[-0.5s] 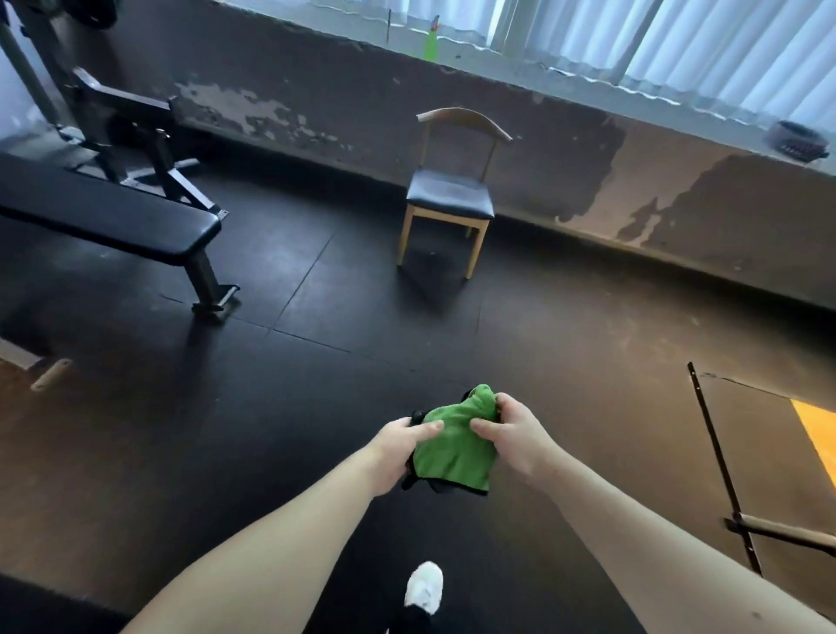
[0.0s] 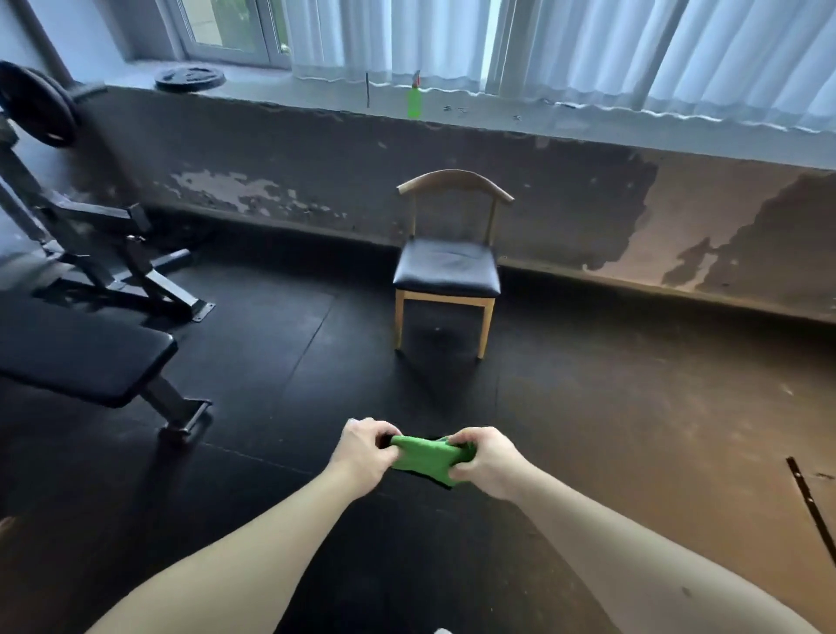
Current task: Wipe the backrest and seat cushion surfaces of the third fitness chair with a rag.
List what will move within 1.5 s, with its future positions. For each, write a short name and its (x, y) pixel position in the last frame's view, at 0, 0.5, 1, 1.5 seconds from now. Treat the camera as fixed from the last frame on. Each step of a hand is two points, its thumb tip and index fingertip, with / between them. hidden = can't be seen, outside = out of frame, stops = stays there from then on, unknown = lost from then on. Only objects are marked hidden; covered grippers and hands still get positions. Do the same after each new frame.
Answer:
green rag with black trim: (428, 459) (446, 270) (456, 224) (452, 261)
left hand: (398, 454)/(405, 443) (432, 265)/(423, 267) (446, 227)/(442, 226) (444, 262)/(439, 263)
right hand: (451, 478)/(443, 451) (452, 264)/(458, 264) (463, 226)/(467, 223) (463, 259)/(461, 260)

